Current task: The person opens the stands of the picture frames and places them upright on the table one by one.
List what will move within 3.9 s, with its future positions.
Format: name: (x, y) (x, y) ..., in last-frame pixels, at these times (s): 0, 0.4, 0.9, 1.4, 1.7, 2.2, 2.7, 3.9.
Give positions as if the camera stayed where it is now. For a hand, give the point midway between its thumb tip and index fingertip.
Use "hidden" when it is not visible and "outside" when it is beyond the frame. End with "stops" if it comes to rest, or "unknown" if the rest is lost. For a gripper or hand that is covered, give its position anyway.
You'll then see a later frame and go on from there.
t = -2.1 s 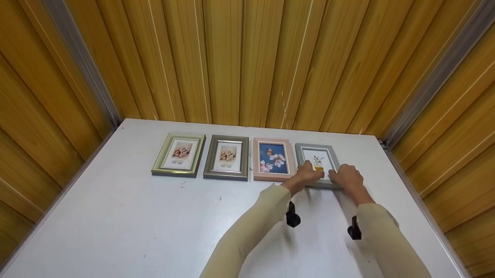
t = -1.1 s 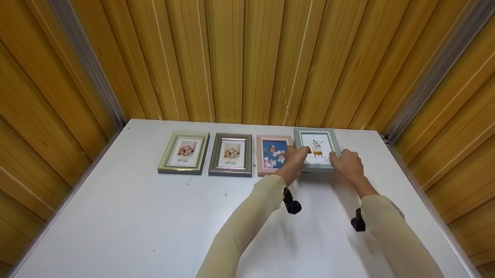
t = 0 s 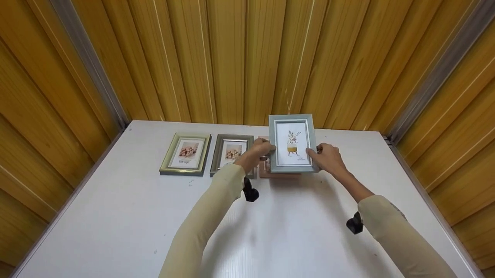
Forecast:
blue-gray picture frame with plant print: hidden (280, 147) (267, 152) (267, 154) (270, 154) (273, 154) (279, 153) (282, 156)

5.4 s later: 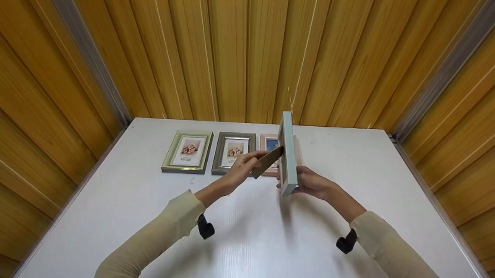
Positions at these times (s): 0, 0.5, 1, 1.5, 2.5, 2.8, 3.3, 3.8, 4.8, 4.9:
blue-gray picture frame with plant print: (288, 153) (283, 154) (280, 159) (285, 158) (320, 144) (330, 142) (340, 142) stops
left hand: (270, 160) (275, 153) (270, 153) (272, 153) (302, 142) (311, 143) (324, 146) (324, 152) (299, 157) (293, 157)
right hand: (287, 176) (288, 176) (295, 174) (304, 168) (338, 155) (349, 153) (358, 155) (360, 155) (357, 184) (350, 185)

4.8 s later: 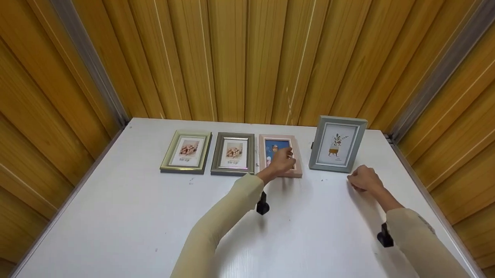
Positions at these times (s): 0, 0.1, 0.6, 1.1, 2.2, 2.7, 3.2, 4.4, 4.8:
left hand: (297, 157) (292, 157) (270, 152) (271, 153) (273, 151) (261, 151) (256, 150) (265, 150) (275, 150)
right hand: (355, 183) (348, 185) (305, 172) (300, 163) (300, 168) (296, 169) (294, 168) (292, 170) (289, 171)

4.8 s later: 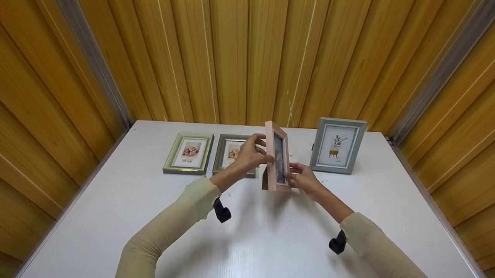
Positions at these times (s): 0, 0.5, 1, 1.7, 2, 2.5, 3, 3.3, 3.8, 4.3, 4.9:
pink picture frame with blossom print: (278, 158) (279, 157) (282, 152) (285, 151) (285, 152) (287, 154) (288, 157) (288, 157) (279, 157) (278, 157) (281, 150)
left hand: (275, 151) (280, 148) (284, 152) (284, 170) (283, 170) (276, 168) (273, 165) (272, 167) (276, 157) (267, 155) (268, 147)
right hand: (290, 172) (290, 175) (287, 173) (285, 172) (285, 173) (287, 173) (286, 171) (286, 174) (290, 173) (296, 169) (303, 160)

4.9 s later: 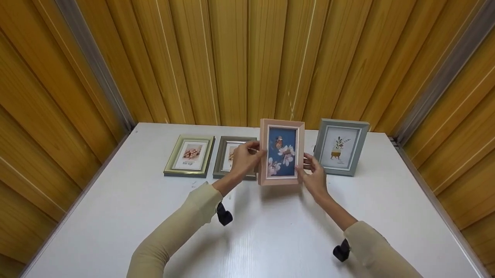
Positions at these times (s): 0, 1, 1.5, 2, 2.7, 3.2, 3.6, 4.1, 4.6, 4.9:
pink picture frame with blossom print: (282, 152) (286, 143) stops
left hand: (268, 150) (272, 140) (273, 141) (271, 142) (231, 152) (227, 155) (229, 153) (229, 153) (228, 154) (224, 153)
right hand: (304, 162) (309, 157) (309, 158) (312, 162) (275, 180) (260, 177) (256, 177) (260, 173) (264, 173) (264, 175)

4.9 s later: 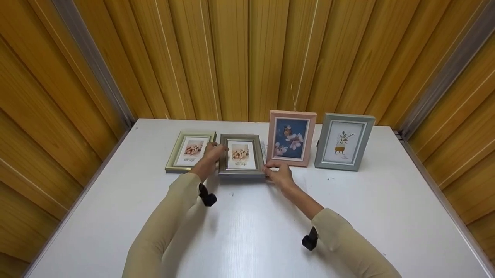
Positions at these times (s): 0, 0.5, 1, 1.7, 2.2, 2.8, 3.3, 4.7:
silver-gray picture frame: (241, 155) (238, 155) (241, 156) (255, 162) (267, 164) (275, 160) (278, 159) (280, 164)
left hand: (226, 149) (223, 146) (226, 145) (252, 150) (272, 151) (273, 156) (280, 174) (266, 172)
right hand: (267, 172) (269, 175) (272, 174) (270, 177) (274, 181) stops

